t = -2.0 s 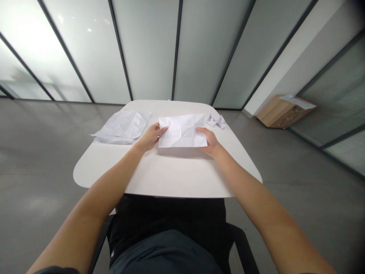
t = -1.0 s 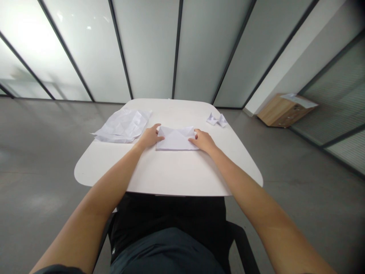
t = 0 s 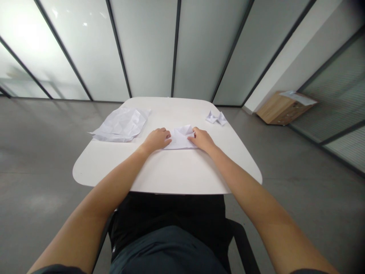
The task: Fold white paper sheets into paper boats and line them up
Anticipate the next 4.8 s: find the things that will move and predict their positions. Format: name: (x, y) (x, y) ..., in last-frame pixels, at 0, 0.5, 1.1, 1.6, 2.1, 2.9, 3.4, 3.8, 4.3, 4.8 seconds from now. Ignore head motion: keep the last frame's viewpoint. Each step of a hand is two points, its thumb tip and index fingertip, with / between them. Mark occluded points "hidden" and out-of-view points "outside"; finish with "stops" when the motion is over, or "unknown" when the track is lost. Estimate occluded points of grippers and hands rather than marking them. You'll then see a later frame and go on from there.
left hand: (170, 140)/(169, 138) (170, 140)/(174, 134) (170, 141)/(175, 133) (168, 148)/(170, 140) (163, 157)/(160, 149) (173, 138)/(174, 135) (173, 141)/(176, 132) (174, 142)/(174, 133) (170, 141)/(171, 132) (170, 141)/(174, 132)
right hand: (189, 138)/(191, 135) (189, 136)/(190, 123) (180, 138)/(174, 134) (179, 138)/(175, 134) (180, 138)/(175, 134) (178, 139)/(173, 134) (180, 143)/(175, 142) (187, 135)/(185, 127) (189, 137)/(190, 124) (187, 140)/(180, 137)

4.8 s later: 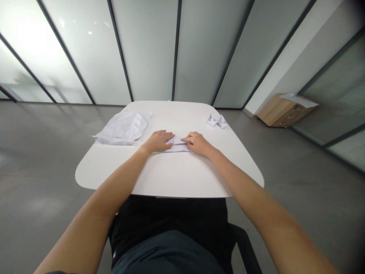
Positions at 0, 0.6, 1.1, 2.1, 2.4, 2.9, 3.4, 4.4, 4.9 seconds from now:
left hand: (172, 144)/(175, 135) (176, 143)/(174, 138) (175, 144)/(176, 139) (173, 143)/(176, 136) (171, 141)/(174, 134) (172, 140)/(172, 136) (168, 145)/(168, 143) (159, 141)/(161, 141) (166, 140)/(162, 137)
right hand: (188, 143)/(181, 140) (183, 143)/(180, 143) (184, 142)/(178, 140) (188, 143)/(179, 143) (191, 144)/(183, 146) (180, 150)/(178, 143) (184, 148)/(181, 141) (189, 143)/(185, 142) (185, 140)/(187, 140)

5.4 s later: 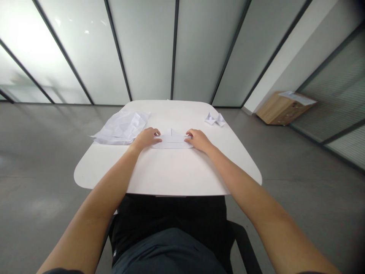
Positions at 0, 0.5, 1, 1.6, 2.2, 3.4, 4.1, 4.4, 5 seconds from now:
white folded paper sheet: (172, 140) (174, 139) (173, 139) (173, 140) (174, 140) (175, 139) (175, 141) (175, 140) (173, 132)
left hand: (161, 140)/(160, 135) (167, 140)/(167, 140) (166, 141)/(164, 138) (159, 141)/(161, 136) (160, 141)/(163, 133) (160, 141)/(169, 139) (163, 142)/(171, 139) (161, 142)/(168, 139) (163, 136)/(163, 131)
right hand: (186, 140)/(186, 135) (181, 139)/(182, 141) (183, 141)/(185, 139) (186, 139)/(185, 137) (183, 143)/(184, 139) (187, 141)/(180, 139) (184, 143)/(177, 139) (187, 142)/(181, 140) (185, 137)/(185, 133)

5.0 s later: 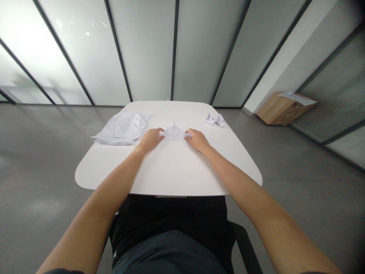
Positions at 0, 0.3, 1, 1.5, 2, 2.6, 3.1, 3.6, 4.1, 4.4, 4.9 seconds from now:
left hand: (163, 137)/(163, 131) (163, 137)/(163, 132) (171, 138)/(172, 138) (168, 138)/(172, 136) (164, 140)/(165, 140) (172, 142)/(173, 135) (173, 138)/(176, 135) (173, 133)/(176, 130) (176, 138)/(177, 130) (172, 135)/(174, 131) (170, 133)/(173, 129)
right hand: (186, 137)/(185, 134) (187, 138)/(185, 133) (179, 139)/(179, 139) (184, 139)/(180, 137) (191, 139)/(186, 135) (180, 143)/(180, 139) (182, 137)/(183, 128) (181, 132)/(193, 122) (182, 138)/(181, 133) (183, 137)/(181, 136) (184, 134)/(181, 128)

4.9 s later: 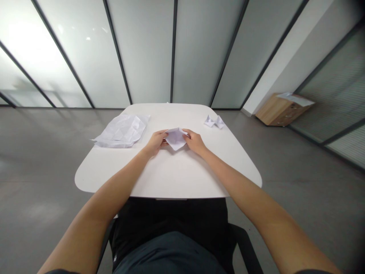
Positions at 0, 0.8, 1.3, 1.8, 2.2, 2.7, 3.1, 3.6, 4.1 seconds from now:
left hand: (169, 135)/(173, 132) (170, 135)/(173, 131) (172, 139)/(173, 132) (171, 140)/(172, 134) (168, 143)/(171, 138) (169, 143)/(171, 140) (173, 146)/(174, 144) (175, 148)/(175, 144) (176, 148)/(175, 143)
right hand: (184, 136)/(180, 130) (186, 135)/(180, 131) (185, 137)/(182, 132) (183, 138)/(182, 133) (183, 142)/(179, 136) (183, 142)/(178, 136) (181, 146)/(176, 145) (184, 147)/(181, 147) (180, 146)/(180, 146)

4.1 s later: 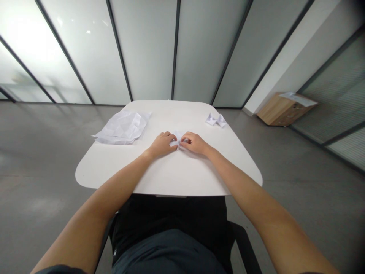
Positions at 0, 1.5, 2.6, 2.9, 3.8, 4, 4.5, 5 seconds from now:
white folded paper sheet: (178, 141) (177, 142) (177, 141) (178, 141) (179, 146) (177, 149) stops
left hand: (177, 146)/(177, 141) (173, 144)/(176, 144) (174, 146)/(176, 144) (173, 140)/(175, 142) (176, 135)/(178, 136) (172, 139)/(174, 137) stops
right hand: (181, 144)/(181, 144) (183, 148)/(177, 145) (179, 147)/(177, 145) (179, 145)/(179, 143) (183, 136)/(181, 135) (180, 142)/(178, 140) (176, 147)/(176, 143) (180, 143)/(179, 144)

